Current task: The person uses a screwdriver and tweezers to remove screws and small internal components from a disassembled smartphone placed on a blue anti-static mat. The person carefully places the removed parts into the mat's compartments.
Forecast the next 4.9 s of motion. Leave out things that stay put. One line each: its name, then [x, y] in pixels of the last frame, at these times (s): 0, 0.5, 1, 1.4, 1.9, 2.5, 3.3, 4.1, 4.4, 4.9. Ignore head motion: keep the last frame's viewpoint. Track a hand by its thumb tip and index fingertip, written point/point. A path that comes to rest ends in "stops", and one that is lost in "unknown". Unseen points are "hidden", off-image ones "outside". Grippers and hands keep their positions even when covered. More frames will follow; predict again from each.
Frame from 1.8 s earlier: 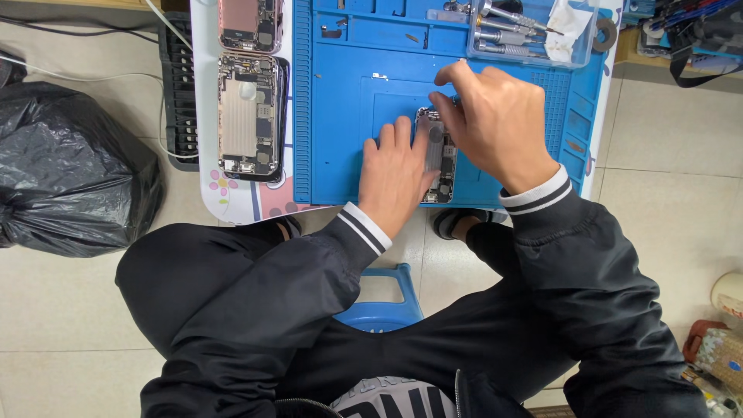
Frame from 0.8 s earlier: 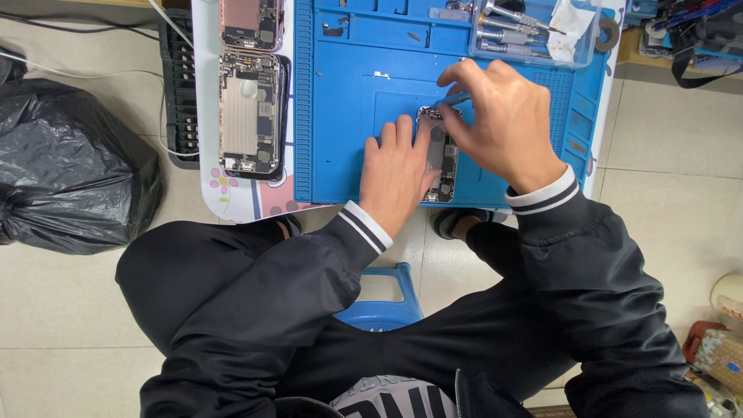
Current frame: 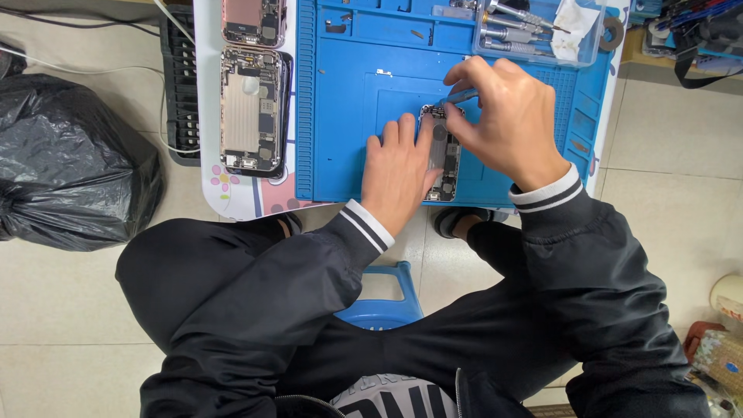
silver-blue precision screwdriver: [461, 95] [467, 90] [469, 79] [467, 83] [467, 84] [491, 79] [629, 67] [596, 98] [594, 94] [591, 91]
left hand: [439, 169]/[424, 115] [440, 170]/[426, 114] [443, 164]/[418, 111] [438, 150]/[407, 100] [442, 147]/[411, 93] [444, 143]/[409, 92] [440, 146]/[414, 90] [432, 166]/[422, 107] [431, 167]/[422, 109] [432, 172]/[420, 115]
right hand: [452, 101]/[453, 83] [456, 94]/[463, 75] [451, 77]/[464, 70] [447, 82]/[457, 74] [445, 81]/[457, 75] [472, 68]/[481, 73] [623, 78]/[629, 63] [587, 90]/[602, 81] [589, 86]/[602, 77] [586, 74]/[588, 74]

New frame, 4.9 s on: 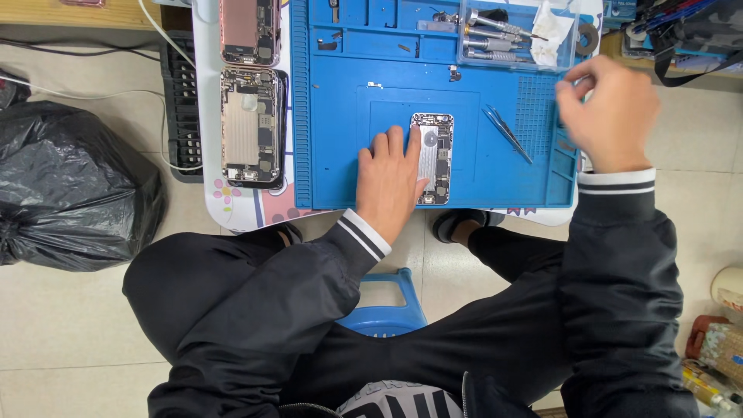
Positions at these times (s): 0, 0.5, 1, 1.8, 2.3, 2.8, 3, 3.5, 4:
curved metal tweezers: [507, 132] [504, 117] [495, 101] [464, 103] [443, 107] [441, 108] stops
left hand: [426, 179]/[412, 125] [426, 185]/[413, 135] [427, 185]/[413, 136] [428, 185]/[413, 136] [426, 187]/[411, 140] [425, 187]/[410, 143] [426, 186]/[410, 145] [426, 185]/[409, 151] [427, 184]/[409, 152]
right hand: [566, 80]/[567, 80] [505, 126]/[513, 125] [502, 101]/[503, 77] [446, 98]/[442, 93] [426, 107]/[423, 101] [425, 107]/[420, 104] [420, 110]/[414, 108] stops

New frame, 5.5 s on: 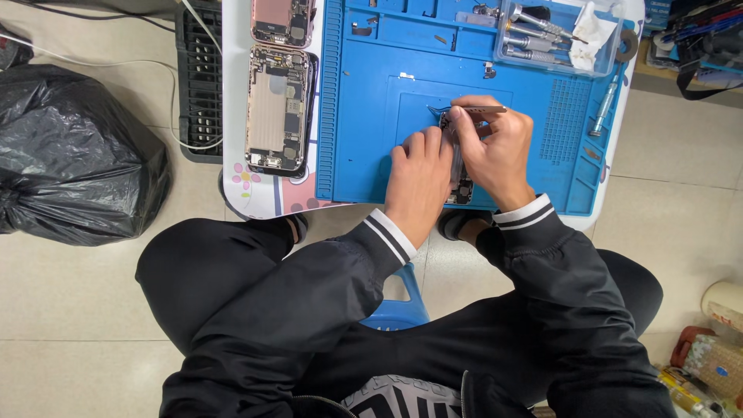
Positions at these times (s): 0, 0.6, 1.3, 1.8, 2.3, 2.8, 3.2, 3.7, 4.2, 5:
curved metal tweezers: [471, 109] [470, 109] [434, 62] [425, 61] [428, 61] [506, 101] [481, 112] stops
left hand: [449, 185]/[438, 147] [450, 183]/[437, 148] [446, 177]/[437, 158] [440, 171]/[437, 165] [439, 170]/[435, 168] [455, 181]/[444, 140] [454, 183]/[442, 144] stops
right hand: [458, 108]/[453, 107] [458, 108]/[452, 107] [422, 59]/[415, 60] [412, 58]/[407, 62] [414, 58]/[411, 58] [496, 94]/[487, 95] [467, 107]/[463, 103] [470, 105]/[464, 103] [475, 104]/[467, 104] [468, 105]/[462, 109]

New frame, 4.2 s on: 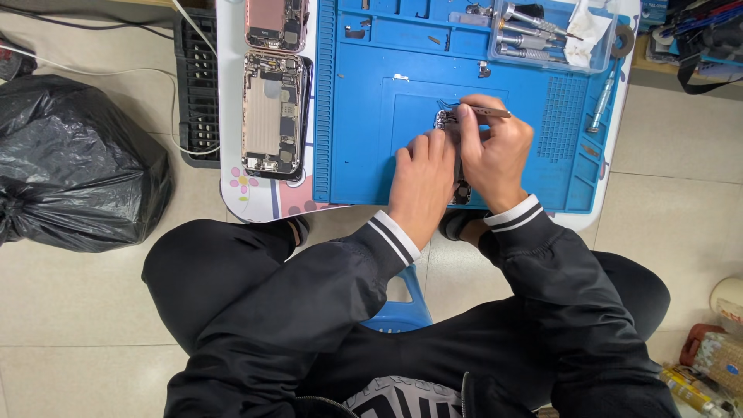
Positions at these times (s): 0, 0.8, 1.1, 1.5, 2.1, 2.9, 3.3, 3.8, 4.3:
curved metal tweezers: [478, 110] [476, 110] [476, 108] [477, 106] [476, 106] [406, 115] [399, 113] [407, 107] [416, 70]
left hand: [451, 184]/[438, 146] [451, 183]/[437, 149] [454, 182]/[437, 148] [451, 182]/[436, 147] [452, 181]/[439, 147] [451, 189]/[435, 157] [453, 189]/[435, 156] [451, 189]/[434, 160] [444, 180]/[434, 169]
right hand: [469, 104]/[461, 105] [463, 106]/[456, 109] [461, 106]/[452, 115] [464, 105]/[455, 114] [459, 106]/[450, 114] [398, 118]/[388, 111] [393, 119]/[385, 113] [394, 108]/[386, 102] [402, 67]/[400, 63]

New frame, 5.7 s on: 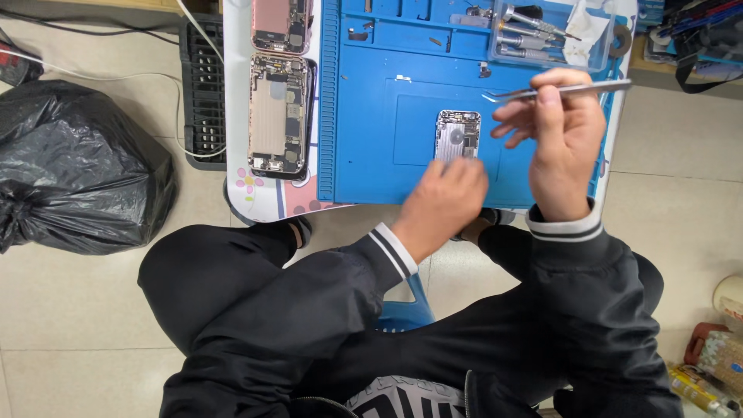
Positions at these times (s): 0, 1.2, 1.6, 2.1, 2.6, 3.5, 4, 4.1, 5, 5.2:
curved metal tweezers: [557, 91] [510, 176] [506, 172] [505, 170] [508, 171] [536, 155] [553, 104] [541, 123] [536, 129] [536, 129]
left hand: [469, 173]/[468, 188] [551, 247]/[496, 253] [542, 245]/[490, 250] [541, 245]/[491, 249] [538, 244]/[489, 250] [538, 233]/[494, 241] [481, 211]/[482, 174] [474, 210]/[480, 164] [471, 198]/[464, 145] [471, 199]/[463, 145]
right hand: [548, 85]/[533, 85] [514, 159]/[469, 164] [508, 150]/[466, 163] [504, 152]/[463, 167] [506, 153]/[466, 168] [513, 140]/[491, 141] [539, 113]/[565, 146] [529, 129]/[559, 160] [592, 108]/[617, 117] [587, 109]/[607, 121]

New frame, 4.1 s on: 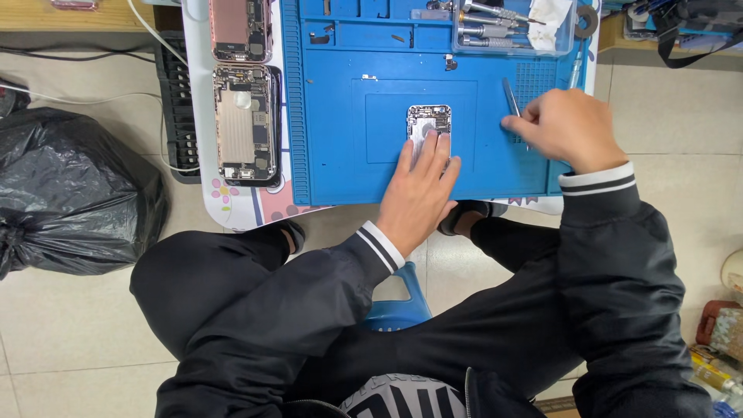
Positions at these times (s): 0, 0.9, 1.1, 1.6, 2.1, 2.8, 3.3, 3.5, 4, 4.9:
silver-blue precision screwdriver: [575, 72] [575, 72] [580, 82] [592, 70] [532, 57] [429, 86] [422, 89] [418, 91] [411, 94] [411, 99]
left hand: [454, 204]/[454, 157] [450, 191]/[438, 139] stops
right hand: [503, 118]/[535, 147] [567, 92]/[593, 99] [562, 93]/[584, 104] [599, 83]/[602, 88] [544, 45]/[546, 53] [443, 83]/[451, 83] [442, 85]/[451, 85] [444, 83]/[452, 84] [425, 83]/[435, 87] [437, 90]/[432, 75]

